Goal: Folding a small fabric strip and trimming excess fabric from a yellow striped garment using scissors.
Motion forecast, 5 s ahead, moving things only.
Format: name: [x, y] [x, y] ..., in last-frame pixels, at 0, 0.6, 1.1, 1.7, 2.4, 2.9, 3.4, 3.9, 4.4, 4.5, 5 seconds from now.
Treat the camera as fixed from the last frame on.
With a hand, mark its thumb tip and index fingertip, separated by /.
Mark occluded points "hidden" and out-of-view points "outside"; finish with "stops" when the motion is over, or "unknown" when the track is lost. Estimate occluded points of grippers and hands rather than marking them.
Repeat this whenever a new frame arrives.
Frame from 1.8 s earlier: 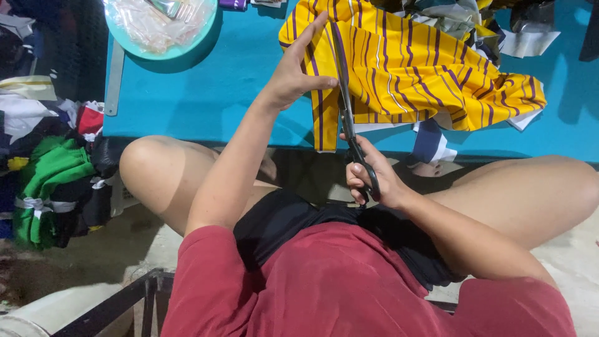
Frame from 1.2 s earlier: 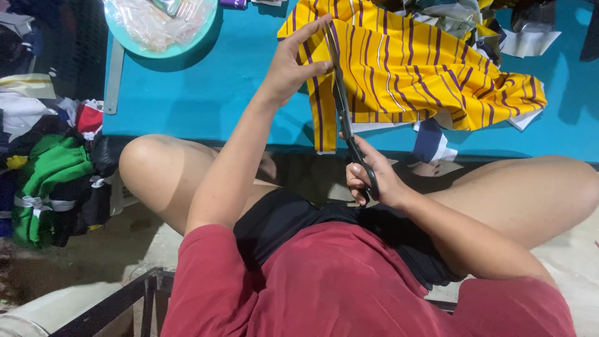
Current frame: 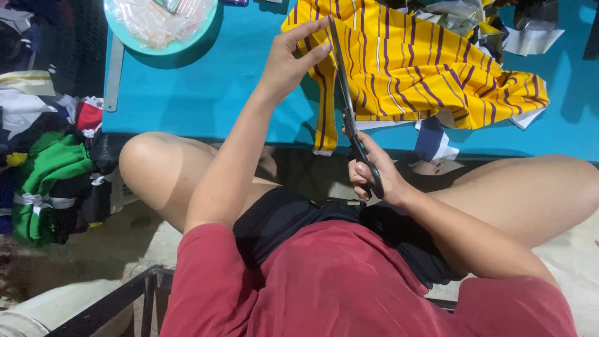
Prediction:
left hand: [328, 48]/[329, 22] [342, 74]/[334, 17] [341, 74]/[332, 17] [336, 64]/[331, 15] [341, 72]/[333, 14] [329, 48]/[329, 15] [338, 70]/[333, 17] [341, 72]/[334, 19] [340, 74]/[330, 16] [340, 73]/[330, 17] [334, 63]/[329, 17]

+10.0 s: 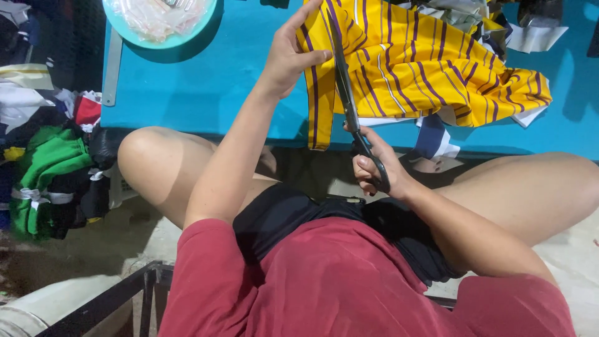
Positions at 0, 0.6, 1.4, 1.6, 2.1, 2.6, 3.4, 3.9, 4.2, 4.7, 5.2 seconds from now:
left hand: [331, 51]/[322, 5] [341, 63]/[331, 8] [342, 63]/[329, 9] [333, 43]/[327, 8] [342, 61]/[332, 11] [342, 61]/[328, 10] [342, 58]/[333, 12] [342, 61]/[331, 12] [347, 64]/[331, 11] [345, 64]/[331, 11] [331, 41]/[322, 9]

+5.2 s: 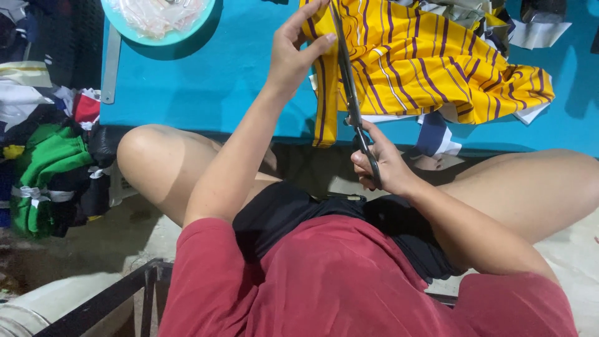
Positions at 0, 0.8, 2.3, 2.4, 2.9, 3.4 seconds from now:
left hand: [331, 37]/[322, 5] [315, 30]/[316, 3] [341, 59]/[332, 8] stops

